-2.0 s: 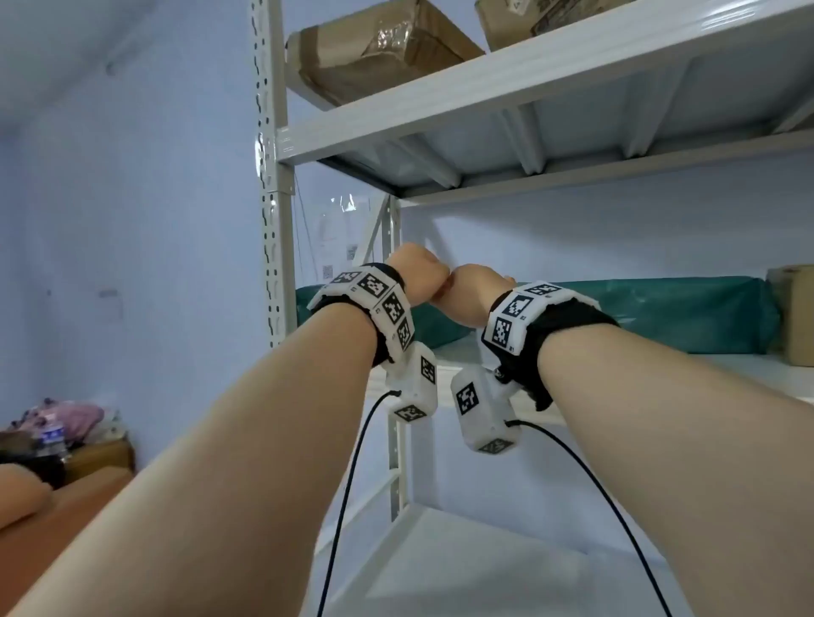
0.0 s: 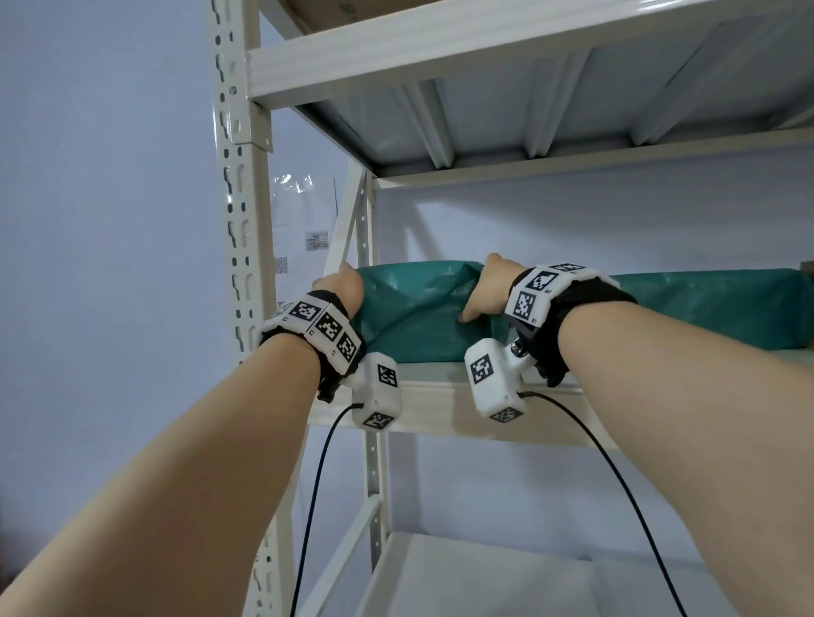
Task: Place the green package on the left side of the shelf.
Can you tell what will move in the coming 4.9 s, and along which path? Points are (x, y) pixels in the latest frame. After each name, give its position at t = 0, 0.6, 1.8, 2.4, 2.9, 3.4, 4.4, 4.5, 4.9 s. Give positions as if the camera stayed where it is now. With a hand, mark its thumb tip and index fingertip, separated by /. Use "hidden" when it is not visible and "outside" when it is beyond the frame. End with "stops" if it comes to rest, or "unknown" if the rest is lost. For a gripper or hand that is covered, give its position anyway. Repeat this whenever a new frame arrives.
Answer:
green plastic mailer package: (417, 312) (427, 242) (422, 248) (423, 246) (427, 242) (427, 243) (419, 249) stops
left hand: (342, 267)/(332, 288) (355, 187)/(343, 191) (395, 236)/(370, 229) (396, 216)/(361, 233) (393, 215)/(371, 233) (386, 243)/(380, 230) (367, 239)/(366, 234) (365, 240)/(367, 236) (362, 243)/(362, 234)
right hand: (459, 318)/(488, 286) (483, 188)/(512, 159) (468, 237)/(482, 205) (457, 219)/(507, 187) (447, 230)/(496, 209) (436, 228)/(508, 199) (439, 204)/(488, 177) (436, 207)/(482, 179) (435, 209)/(478, 180)

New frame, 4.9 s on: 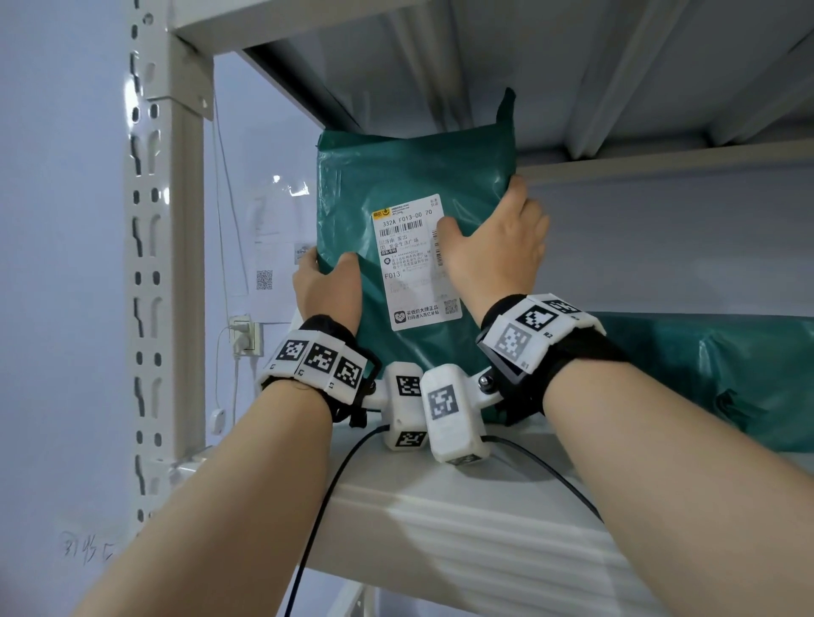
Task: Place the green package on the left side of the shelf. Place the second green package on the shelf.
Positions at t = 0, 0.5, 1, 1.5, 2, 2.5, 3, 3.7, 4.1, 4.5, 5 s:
second green plastic mailer package: (712, 375) (712, 375) (712, 375) (712, 375) (712, 375) (772, 375) outside outside (773, 276) (752, 279) (726, 277)
left hand: (348, 258)/(349, 245) (339, 255)/(309, 237) (422, 210)/(396, 173) (645, 220)/(626, 193) (783, 229)/(763, 219) outside outside (685, 133)/(626, 180) (611, 203)/(596, 219) (651, 206)/(629, 239) (641, 228)/(611, 236)
right hand: (450, 214)/(512, 177) (453, 204)/(515, 162) (577, 181)/(623, 153) outside outside outside outside outside outside outside (798, 226)/outside

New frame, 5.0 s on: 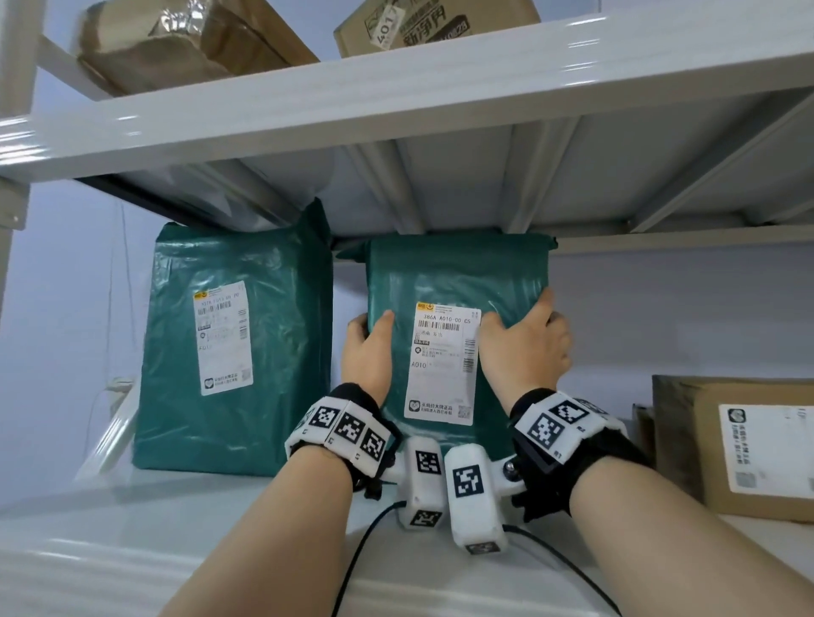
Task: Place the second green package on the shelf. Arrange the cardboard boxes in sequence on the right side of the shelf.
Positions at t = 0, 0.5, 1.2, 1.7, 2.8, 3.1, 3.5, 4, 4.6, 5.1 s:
second green plastic mailer package: (455, 350) (457, 349) (427, 350) (411, 351) (390, 352) stops
larger labeled cardboard box: (750, 445) (750, 445) (750, 445) (750, 445) (750, 445) (750, 445) (750, 445) (750, 445) (732, 392) (616, 394)
left hand: (388, 313)/(384, 316) (377, 325)/(368, 325) (364, 327)/(342, 324) (338, 328)/(320, 327) (375, 313)/(371, 279) (495, 295)/(510, 273) (692, 305)/(697, 307) outside/(776, 353) (766, 355)/(686, 360) (611, 345)/(580, 383)
right hand: (495, 313)/(549, 287) (503, 318)/(552, 288) (478, 327)/(506, 319) (455, 328)/(483, 318) (480, 306)/(505, 300) (559, 297)/(572, 299) (731, 299)/(735, 327) outside (747, 293)/(731, 313) (618, 340)/(661, 300)

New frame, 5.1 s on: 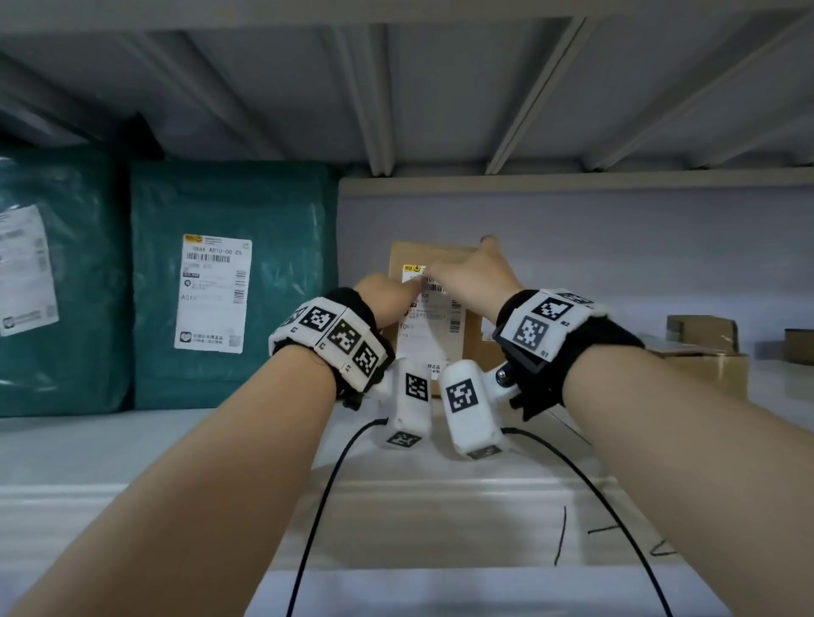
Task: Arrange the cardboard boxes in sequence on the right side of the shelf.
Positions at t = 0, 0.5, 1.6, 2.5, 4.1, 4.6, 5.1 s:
larger labeled cardboard box: (436, 318) (393, 320) (379, 325) stops
small labeled cardboard box: hidden hidden hidden (487, 357) (487, 357) (498, 344) (499, 340)
left hand: (427, 273)/(409, 310) (364, 277)/(344, 247) (299, 269)/(315, 238) (363, 243)/(392, 219) unknown
right hand: (430, 268)/(480, 233) (413, 275)/(450, 252) (375, 309)/(399, 287) (440, 298)/(451, 305) (591, 332)/(579, 323) (568, 310)/(559, 305) (545, 287)/(531, 280)

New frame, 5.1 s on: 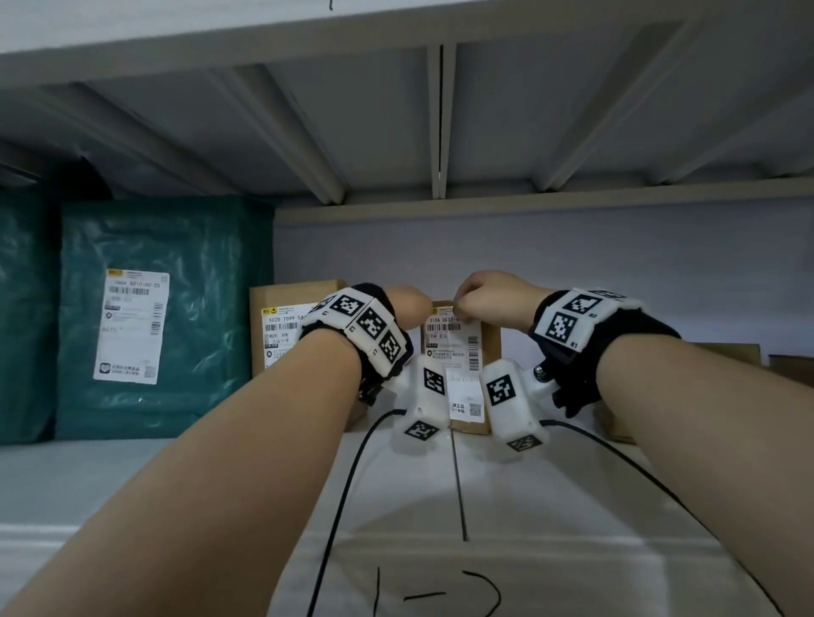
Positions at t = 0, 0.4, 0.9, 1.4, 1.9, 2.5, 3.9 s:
small labeled cardboard box: (458, 366) (463, 366) (413, 364) (391, 366) stops
small taped cardboard box with label: (616, 424) (616, 424) hidden hidden hidden hidden (659, 398)
left hand: (417, 308)/(412, 309) (437, 294)/(443, 294) (371, 242)/(402, 240) (334, 272)/(357, 257) (328, 278)/(355, 267) (375, 250)/(408, 241) (607, 330)/(581, 339)
right hand: (463, 314)/(457, 307) (467, 317)/(457, 302) (406, 329)/(410, 301) (380, 332)/(391, 304) (374, 338)/(388, 275) (406, 324)/(433, 260) (656, 355)/(659, 366)

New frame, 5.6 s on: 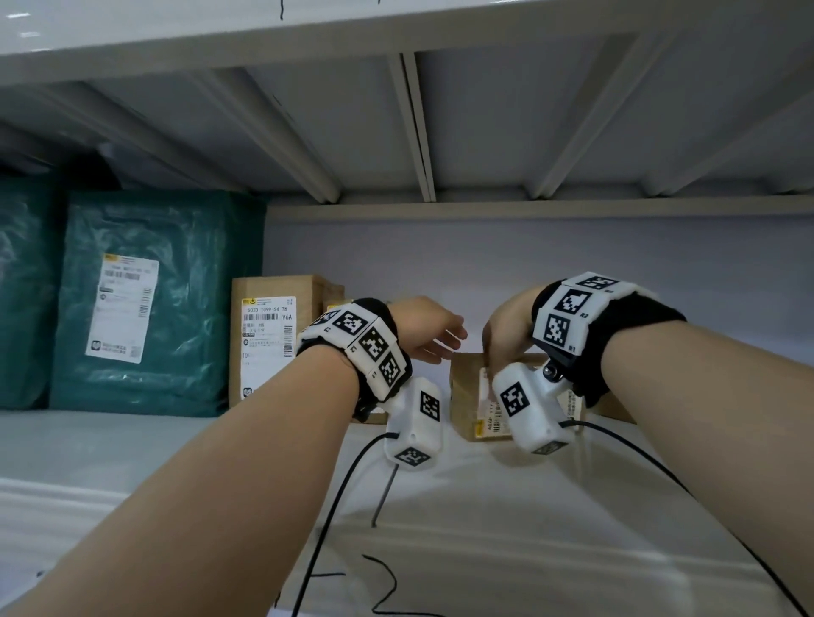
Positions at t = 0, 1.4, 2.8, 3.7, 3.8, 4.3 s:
small taped cardboard box with label: (509, 397) (431, 367) (440, 371) stops
small brown cardboard box: (665, 386) (665, 386) (665, 386) (680, 383) (674, 382) (625, 389)
left hand: (462, 319)/(470, 343) (413, 289)/(410, 292) (514, 259)/(512, 261) (633, 324)/(625, 337) (631, 325)/(623, 339) (604, 338)/(614, 354)
right hand: (496, 382)/(493, 368) (433, 331)/(451, 341) (522, 301)/(546, 311) (653, 384)/(673, 385) (650, 382)/(674, 387) (615, 337)/(605, 328)

